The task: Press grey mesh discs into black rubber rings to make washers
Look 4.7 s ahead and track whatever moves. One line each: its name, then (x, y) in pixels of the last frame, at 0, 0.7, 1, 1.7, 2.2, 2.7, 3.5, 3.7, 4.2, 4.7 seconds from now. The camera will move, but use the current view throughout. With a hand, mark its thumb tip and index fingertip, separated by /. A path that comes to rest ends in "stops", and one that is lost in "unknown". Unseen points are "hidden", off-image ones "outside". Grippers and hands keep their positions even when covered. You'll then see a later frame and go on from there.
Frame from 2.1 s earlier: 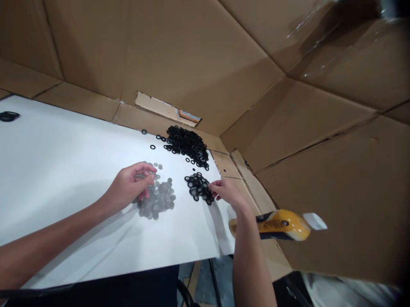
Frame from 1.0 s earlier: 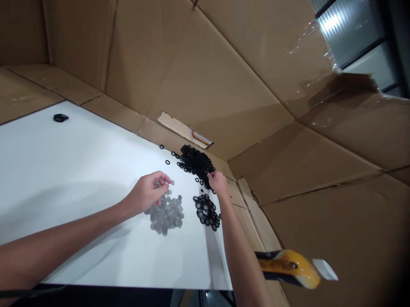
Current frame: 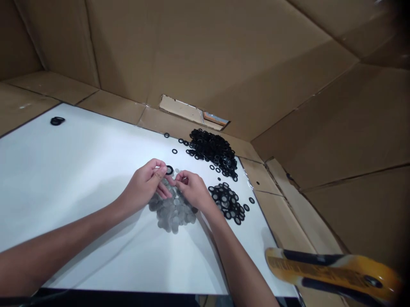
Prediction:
black rubber ring: (169, 170) (175, 174) (177, 177) (175, 176) (174, 179) (174, 175) (173, 174) (173, 175) (173, 177) (173, 179)
grey mesh disc: (168, 171) (175, 175) (177, 178) (175, 177) (175, 177) (174, 176) (173, 176) (173, 177) (173, 178) (173, 180)
left hand: (170, 165)/(166, 172) (175, 176)/(171, 179) (175, 179)/(174, 181) (176, 178)/(175, 181) (179, 181)/(177, 185) (175, 176)/(175, 179) (177, 176)/(174, 182) (177, 177)/(175, 184) (176, 178)/(173, 185) (176, 179)/(174, 187)

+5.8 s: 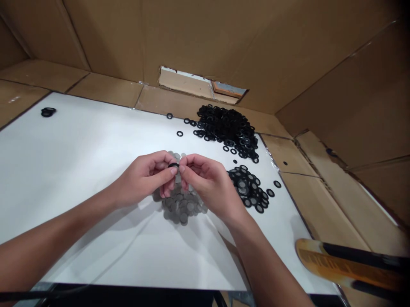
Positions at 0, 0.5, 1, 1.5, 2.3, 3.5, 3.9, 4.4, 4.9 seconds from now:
left hand: (179, 168)/(177, 175) (180, 170)/(178, 178) (178, 163)/(178, 166) (178, 163)/(177, 169) (178, 169)/(176, 176) (177, 165)/(177, 172) (178, 159)/(176, 163) (179, 163)/(176, 170) (179, 163)/(176, 165)
right hand: (178, 166)/(180, 172) (179, 172)/(182, 175) (178, 164)/(181, 169) (176, 166)/(179, 170) (179, 174)/(182, 177) (176, 172)/(180, 175) (175, 165)/(178, 171) stops

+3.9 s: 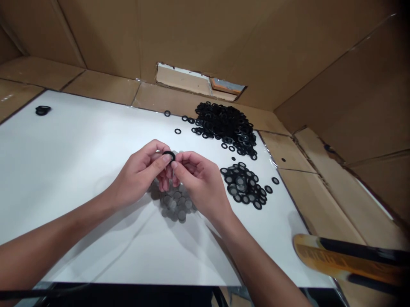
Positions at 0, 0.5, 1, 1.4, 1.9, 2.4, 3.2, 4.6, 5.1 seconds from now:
black rubber ring: (168, 156) (169, 160) (169, 159) (171, 159) (173, 163) (172, 162) (172, 163) (173, 163) (176, 161)
grey mesh disc: (168, 157) (169, 161) (169, 160) (171, 161) (173, 165) (172, 163) (172, 164) (173, 165) (176, 162)
left hand: (174, 156)/(172, 160) (175, 160)/(172, 167) (175, 160)/(172, 162) (174, 163)/(170, 168) (175, 166)/(171, 170) (175, 165)/(171, 168) (175, 164)/(170, 169) (174, 165)/(170, 168) (173, 162)/(172, 164)
right hand: (171, 162)/(174, 168) (173, 163)/(176, 169) (173, 161)/(175, 168) (175, 160)/(176, 166) (177, 162)/(176, 169) (175, 161)/(177, 167) (176, 160)/(178, 168) stops

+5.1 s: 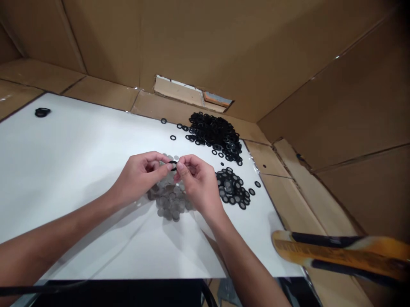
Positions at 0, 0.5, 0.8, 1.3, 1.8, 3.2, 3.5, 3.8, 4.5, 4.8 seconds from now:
black rubber ring: (173, 165) (227, 183) (236, 178) hidden hidden hidden hidden hidden hidden hidden
grey mesh disc: (173, 165) (227, 183) (236, 178) hidden hidden hidden hidden hidden hidden hidden
black rubber ring: hidden hidden hidden (214, 149) (164, 158) (173, 165) (173, 167) (170, 172) (170, 164) (169, 166)
grey mesh disc: hidden hidden hidden (162, 160) (161, 160) (173, 167) (173, 169) (172, 168) (170, 166) (168, 168)
left hand: (170, 165)/(170, 167) (162, 164)/(167, 165) (161, 166)/(166, 166) (158, 162)/(164, 162) (166, 159)/(164, 160) (178, 173)/(172, 170) (178, 171)/(172, 171) (177, 176)/(167, 178) (176, 167)/(169, 166) (175, 169)/(169, 173)
right hand: (176, 162)/(177, 168) (227, 178)/(230, 177) (236, 172)/(239, 175) (211, 149)/(215, 145) (169, 158)/(166, 163) (171, 169)/(177, 165) (175, 170)/(176, 168) (171, 173)/(174, 174) (172, 168)/(173, 170) (170, 169)/(172, 172)

